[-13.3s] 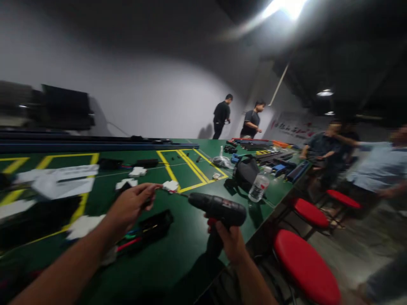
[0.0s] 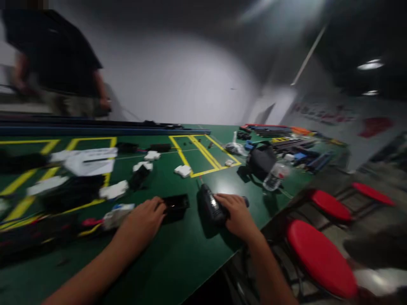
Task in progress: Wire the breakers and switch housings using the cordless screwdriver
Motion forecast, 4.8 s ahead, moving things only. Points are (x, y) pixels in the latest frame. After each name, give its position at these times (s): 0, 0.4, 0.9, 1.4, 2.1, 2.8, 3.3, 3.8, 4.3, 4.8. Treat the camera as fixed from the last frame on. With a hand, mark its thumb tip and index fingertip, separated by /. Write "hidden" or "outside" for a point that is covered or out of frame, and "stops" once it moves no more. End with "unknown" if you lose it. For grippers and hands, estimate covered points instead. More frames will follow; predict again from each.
cordless screwdriver: (215, 206) (200, 203) (192, 215) stops
black breaker cover: (139, 177) (139, 177) (139, 177) (139, 177) (139, 177) (135, 178) (148, 183) (140, 192) (137, 205) (134, 217)
right hand: (227, 218)/(213, 198) (208, 205)/(199, 191) (181, 210)/(175, 195) (184, 209)/(175, 195) (189, 200)/(185, 187) (142, 175)/(127, 172) (131, 193)/(139, 178) (129, 200)/(130, 191) (128, 213)/(126, 206) (125, 225)/(115, 215)

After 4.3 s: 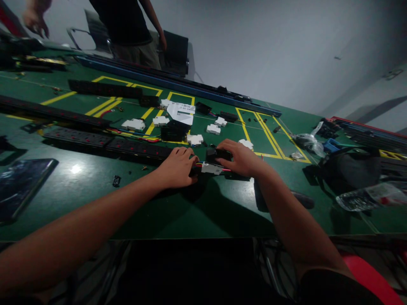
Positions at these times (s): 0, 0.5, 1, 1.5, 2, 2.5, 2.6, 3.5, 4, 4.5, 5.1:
black socket strip with wired breaker and end housing: (145, 151) (144, 149) (147, 148) (147, 150) (150, 150) (152, 148) (151, 149) (142, 149) (133, 146) (130, 145) (133, 142)
black breaker cover: (218, 157) (211, 164) (214, 164) (213, 165) (217, 164) (216, 166) (215, 165) (212, 155) (209, 150) stops
small black mounting bracket: hidden (213, 144) (213, 144) (213, 144) (213, 144) (214, 141) (211, 141) (224, 162) (216, 154) (210, 153) (211, 152)
left hand: (197, 174)/(197, 162) (197, 174)/(196, 162) (198, 173)/(198, 160) (199, 173)/(202, 155) (201, 173)/(210, 157) (199, 173)/(216, 159) (199, 173)/(215, 159) (202, 162)/(213, 146) (204, 153)/(209, 147) stops
right hand: (219, 159)/(216, 154) (212, 167)/(206, 157) (219, 166)/(216, 159) (217, 168)/(214, 161) (219, 164)/(216, 161) (210, 145)/(210, 140) (207, 145)/(208, 141) (228, 164)/(227, 160) (219, 157)/(217, 152) (213, 154)/(212, 152) (211, 153)/(214, 150)

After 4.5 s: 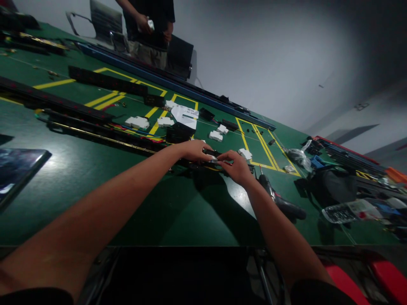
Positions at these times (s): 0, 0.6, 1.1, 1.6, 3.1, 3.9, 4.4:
black socket strip with wired breaker and end housing: (137, 145) (140, 143) (145, 144) (145, 144) (146, 146) (143, 145) (142, 143)
right hand: (219, 162)/(218, 160) (217, 160)/(219, 158) (217, 161)/(215, 152) (217, 161)/(215, 152) (167, 126)/(169, 124) (191, 116)/(193, 118) (224, 157)/(224, 158)

